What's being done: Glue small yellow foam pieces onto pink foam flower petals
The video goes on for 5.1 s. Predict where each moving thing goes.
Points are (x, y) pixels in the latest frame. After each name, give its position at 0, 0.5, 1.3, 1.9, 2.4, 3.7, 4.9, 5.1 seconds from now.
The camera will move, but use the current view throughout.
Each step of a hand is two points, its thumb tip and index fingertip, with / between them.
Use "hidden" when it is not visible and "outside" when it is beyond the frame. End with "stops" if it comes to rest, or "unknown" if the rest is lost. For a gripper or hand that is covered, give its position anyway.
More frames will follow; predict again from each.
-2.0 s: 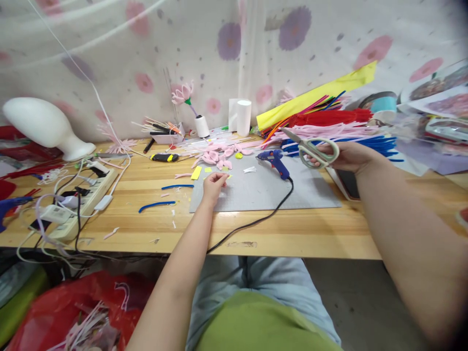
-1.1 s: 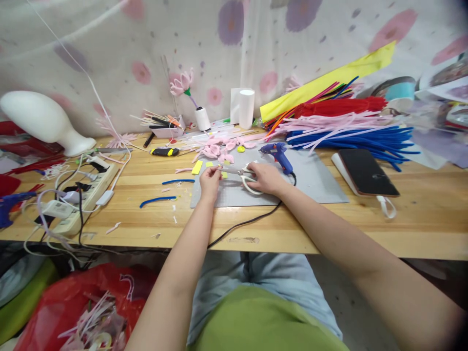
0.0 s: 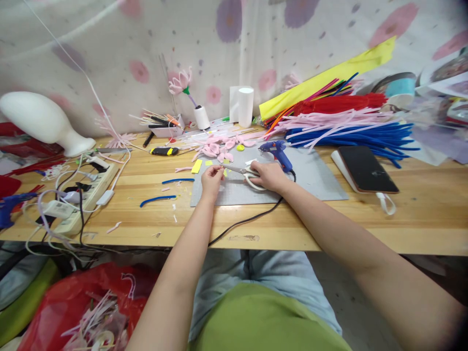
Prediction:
white-handled scissors: (246, 173) (249, 173) (251, 170) (250, 170) (250, 170) (245, 159) (247, 173) (247, 173)
small yellow foam piece: (224, 171) (224, 172) (224, 172) (224, 172) (224, 172) (234, 171) (223, 170) (223, 170)
left hand: (224, 168)/(222, 169) (225, 168)/(223, 169) (226, 168)/(223, 169) (223, 172)/(223, 171) (223, 173)/(225, 172) (234, 175)/(234, 176) (223, 167)/(222, 169) (223, 167)/(221, 168)
right hand: (246, 179)/(252, 172) (252, 180)/(255, 171) (255, 177)/(257, 168) (254, 176)/(256, 169) (256, 177)/(257, 169) (235, 171)/(247, 163) (246, 181)/(252, 172) (245, 180)/(251, 173)

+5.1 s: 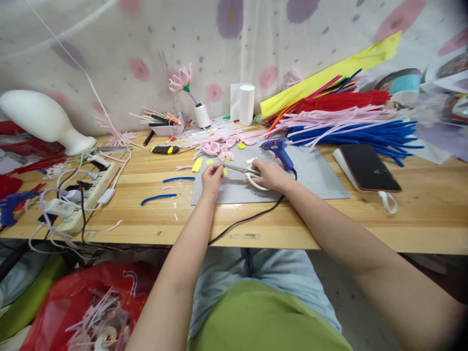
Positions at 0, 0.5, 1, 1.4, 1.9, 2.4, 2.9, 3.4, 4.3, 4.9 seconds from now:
white-handled scissors: (248, 172) (248, 172) (248, 171) (249, 169) (249, 170) (248, 170) (248, 171) (248, 171) (249, 171) (346, 97)
right hand: (246, 179)/(252, 172) (247, 178)/(253, 172) (247, 177)/(253, 169) (248, 175)/(254, 167) (249, 175)/(255, 167) (249, 175)/(254, 168) (249, 175)/(254, 168) (249, 175)/(254, 168) (250, 175)/(254, 167) (324, 109)/(324, 112)

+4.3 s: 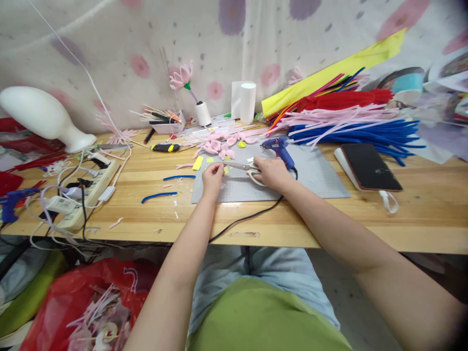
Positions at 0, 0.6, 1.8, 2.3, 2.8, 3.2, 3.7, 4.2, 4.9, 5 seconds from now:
white-handled scissors: (249, 170) (350, 95) (307, 157) stops
small yellow foam piece: (224, 168) (222, 169) (237, 166) stops
left hand: (224, 164)/(225, 166) (220, 167)/(222, 169) (234, 167)/(235, 164) (234, 166)/(235, 165) (230, 165)/(232, 167) (233, 166)/(232, 171) (234, 165)/(235, 168) stops
right hand: (250, 173)/(255, 166) (327, 107)/(326, 111) (235, 168)/(240, 172) (235, 167)/(236, 173) (236, 171)/(235, 170) (233, 171)/(235, 173) (232, 170)/(233, 173) (235, 170)/(234, 172) stops

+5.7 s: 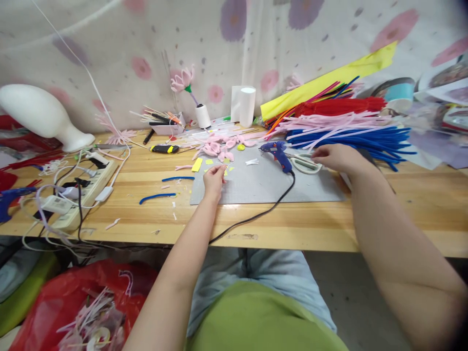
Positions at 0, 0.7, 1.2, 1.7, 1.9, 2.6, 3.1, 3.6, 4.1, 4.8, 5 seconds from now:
white-handled scissors: (303, 162) (316, 145) (248, 165) (242, 175) (242, 175) (243, 174) (243, 175) (322, 122) (300, 159) stops
small yellow foam piece: (224, 167) (219, 163) (215, 164) (216, 169) (216, 169) (216, 169) (217, 168) (217, 169) (219, 169) (228, 167) (227, 165)
left hand: (227, 164)/(225, 168) (222, 163)/(219, 165) (217, 162)/(215, 165) (215, 162)/(214, 167) (216, 162)/(215, 166) (217, 162)/(215, 166) (217, 162)/(215, 166) (215, 161)/(215, 169) (219, 165)/(219, 169) (229, 165)/(228, 167) (229, 164)/(229, 168)
right hand: (313, 161)/(312, 160) (322, 145)/(303, 150) (248, 175)/(254, 166) (244, 182)/(249, 175) (244, 183)/(249, 176) (244, 182)/(250, 176) (245, 181)/(251, 177) (309, 131)/(317, 133) (297, 160)/(301, 154) (226, 166)/(228, 173) (225, 164)/(230, 171)

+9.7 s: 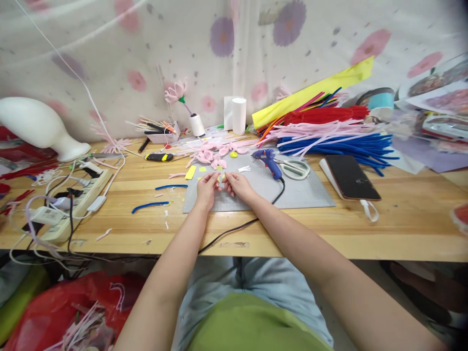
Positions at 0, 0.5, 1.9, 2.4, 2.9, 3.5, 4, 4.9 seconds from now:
small yellow foam piece: (221, 175) (223, 164) (219, 168) (219, 168) (219, 168) (219, 168) hidden hidden
left hand: (220, 172)/(220, 173) (221, 168)/(219, 171) (201, 176)/(201, 170) (189, 174)/(188, 166) (192, 175)/(193, 167) (206, 181)/(209, 169) (222, 173)/(222, 170) (237, 169)/(239, 171)
right hand: (224, 172)/(224, 182) (245, 159)/(240, 172) (234, 171)/(235, 177) (233, 164)/(230, 161) (228, 160)/(224, 160) (250, 167)/(242, 164) (244, 171)/(239, 165) (246, 171)/(239, 165)

